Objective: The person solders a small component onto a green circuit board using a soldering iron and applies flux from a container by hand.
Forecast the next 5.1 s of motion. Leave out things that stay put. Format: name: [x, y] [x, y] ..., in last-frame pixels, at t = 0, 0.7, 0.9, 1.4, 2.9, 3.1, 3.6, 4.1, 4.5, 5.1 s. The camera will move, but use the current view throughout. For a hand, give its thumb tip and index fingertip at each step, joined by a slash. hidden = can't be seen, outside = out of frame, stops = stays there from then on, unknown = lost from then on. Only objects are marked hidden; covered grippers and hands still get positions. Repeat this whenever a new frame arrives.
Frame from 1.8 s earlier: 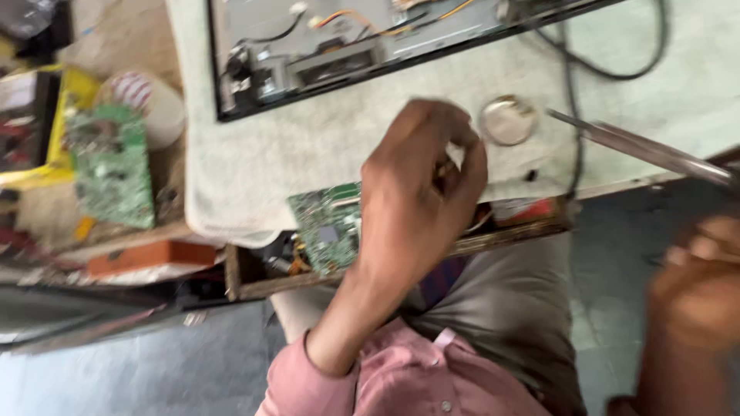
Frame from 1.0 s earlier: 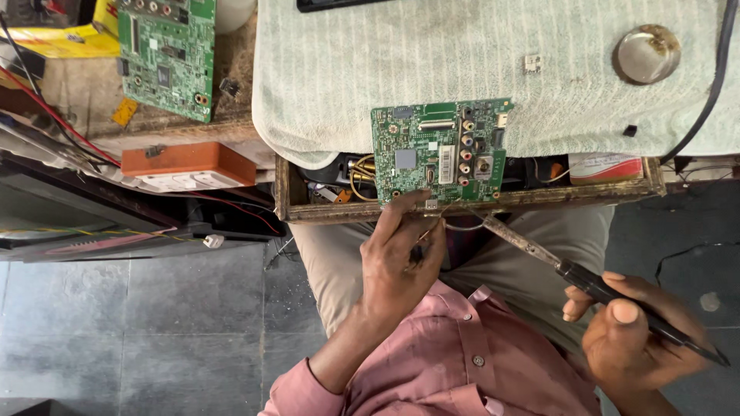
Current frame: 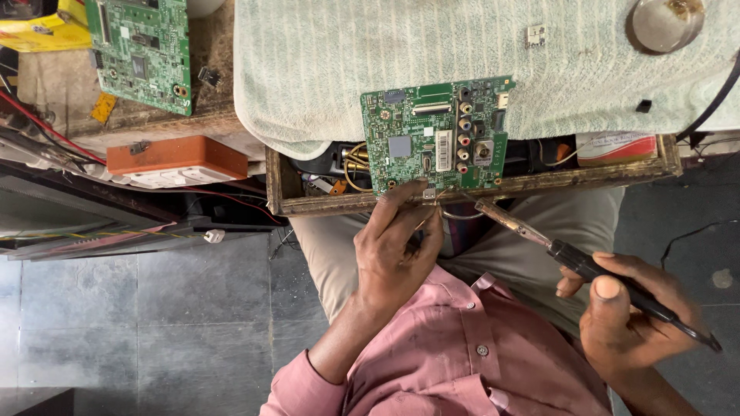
soldering iron with black handle: [567, 254] [555, 275] [554, 277] [555, 270] [548, 280] [549, 279] [555, 268] [564, 258] stops
right hand: [605, 279]/[602, 252] [571, 305]/[590, 281] [572, 303]/[594, 277] [572, 288]/[589, 275] [565, 304]/[587, 282] [567, 301]/[589, 280] [579, 296]/[600, 273] [598, 281]/[607, 260] [599, 285]/[606, 259] [604, 286]/[611, 260]

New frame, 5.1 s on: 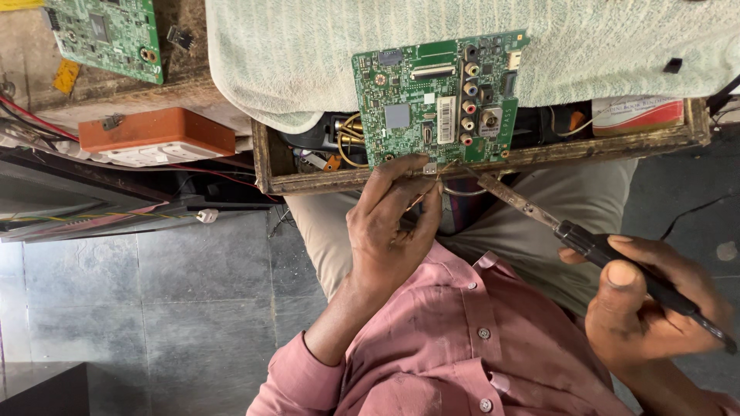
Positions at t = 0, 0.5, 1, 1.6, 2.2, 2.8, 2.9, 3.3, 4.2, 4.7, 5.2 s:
soldering iron with black handle: [576, 237] [585, 228] [579, 234] [573, 243] [566, 250] [564, 243] [565, 241] [564, 240] [567, 237] stops
right hand: [616, 265]/[623, 238] [627, 258]/[624, 240] [618, 261]/[620, 241] [610, 275]/[620, 242] [591, 276]/[610, 249] [592, 271]/[607, 244] [599, 271]/[611, 244] [597, 269]/[609, 240] [603, 270]/[611, 237] [604, 268]/[619, 232] [607, 265]/[617, 234]

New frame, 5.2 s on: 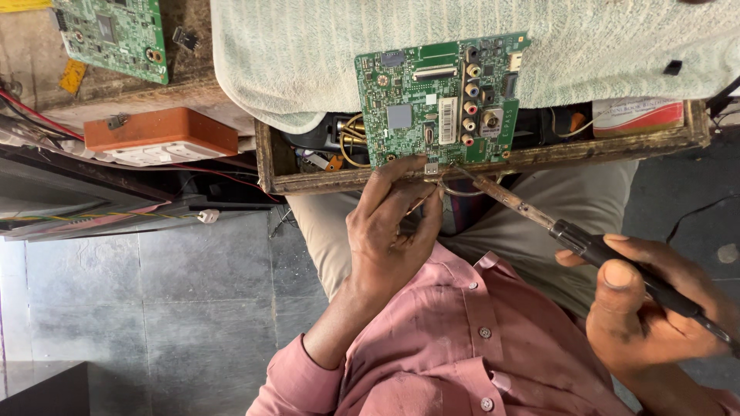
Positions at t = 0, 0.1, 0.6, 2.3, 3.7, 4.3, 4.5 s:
soldering iron with black handle: [572, 237] [571, 234] [571, 236] [513, 168] [566, 238] [567, 232] [565, 232]
white and blue spool of desoldering wick: [410, 220] [409, 217] [409, 218] [240, 279] [412, 211] stops
left hand: [435, 192]/[430, 186] [435, 191]/[430, 185] [435, 192]/[430, 184] [250, 250]/[243, 254] [437, 189]/[430, 179] stops
right hand: [609, 268]/[620, 237] [610, 263]/[622, 234] [610, 269]/[619, 238] [554, 246]/[567, 221] [587, 263]/[598, 235] [583, 251]/[596, 231] [583, 249]/[599, 226]

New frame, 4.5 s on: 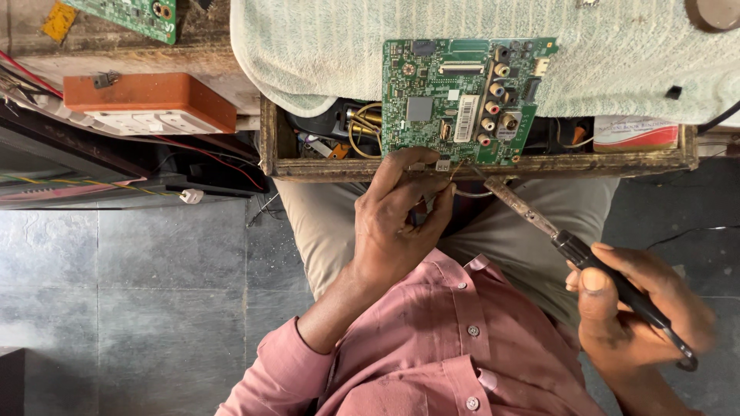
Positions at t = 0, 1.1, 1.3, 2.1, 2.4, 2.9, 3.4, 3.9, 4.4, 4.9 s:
right hand: [588, 266]/[604, 245] [592, 269]/[606, 246] [590, 271]/[603, 246] [591, 272]/[601, 248] [593, 269]/[603, 246] [602, 258]/[604, 247] [582, 274]/[600, 253] [585, 277]/[601, 251] [593, 277]/[607, 252] [600, 268]/[605, 251]

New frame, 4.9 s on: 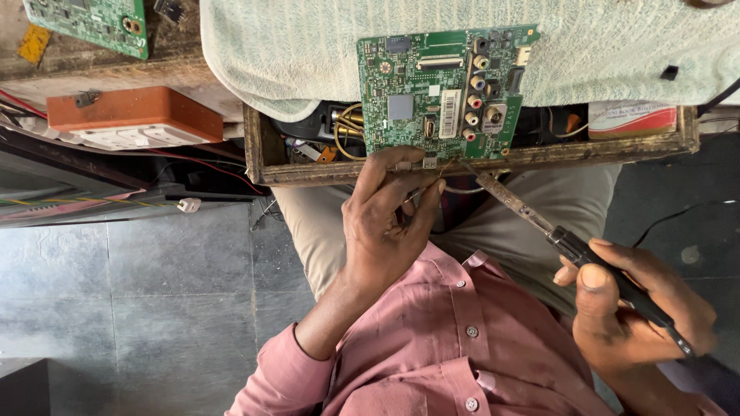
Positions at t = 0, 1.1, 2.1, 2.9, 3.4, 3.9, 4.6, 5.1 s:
soldering iron with black handle: [568, 243] [558, 252] hidden outside hidden hidden hidden hidden
green circuit board with AV jacks and barcode label: [442, 95] [442, 95] [442, 95] [442, 95] [442, 95] [443, 114] [412, 134] [390, 128]
white and blue spool of desoldering wick: [405, 210] [405, 211] [258, 175] [227, 7] stops
small silver connector: hidden hidden outside outside outside outside [550, 2] [438, 165]
left hand: [439, 184]/[432, 178] [439, 186]/[432, 178] [296, 116]/[282, 115] outside [382, 102]/[357, 84] [411, 102]/[386, 114] [360, 114]/[356, 83] [350, 120]/[351, 80]
right hand: [592, 262]/[598, 244] [574, 273]/[591, 253] [680, 185]/[663, 181] outside outside outside outside [451, 188]/[441, 165]

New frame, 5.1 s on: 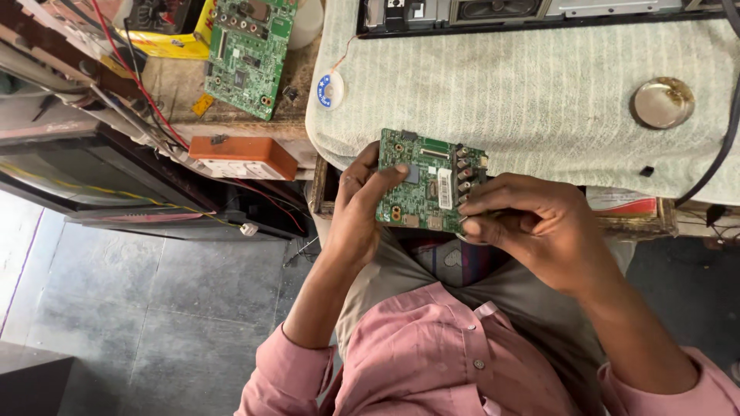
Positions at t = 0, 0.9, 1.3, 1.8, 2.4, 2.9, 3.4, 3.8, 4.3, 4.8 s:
green circuit board with AV jacks and barcode label: [430, 183] [433, 196] [433, 198] [432, 197] [430, 196] stops
small silver connector: [465, 218] [453, 227] [451, 226] [452, 223] [452, 222] [450, 222] [448, 224] [448, 223] [449, 223] [452, 215]
left hand: [401, 172]/[406, 146] [401, 172]/[413, 171] [401, 171]/[414, 169] [401, 169]/[415, 165] [397, 168]/[411, 167] [396, 168]/[408, 166] [395, 167]/[408, 167] [395, 167]/[404, 171] stops
right hand: [471, 231]/[465, 212] [467, 240]/[460, 231] [466, 240]/[459, 227] [467, 237]/[458, 225] [461, 236]/[455, 221] [462, 235]/[452, 220] [459, 236]/[448, 224] [458, 239]/[448, 226] [459, 237]/[447, 223] [455, 250]/[449, 223]

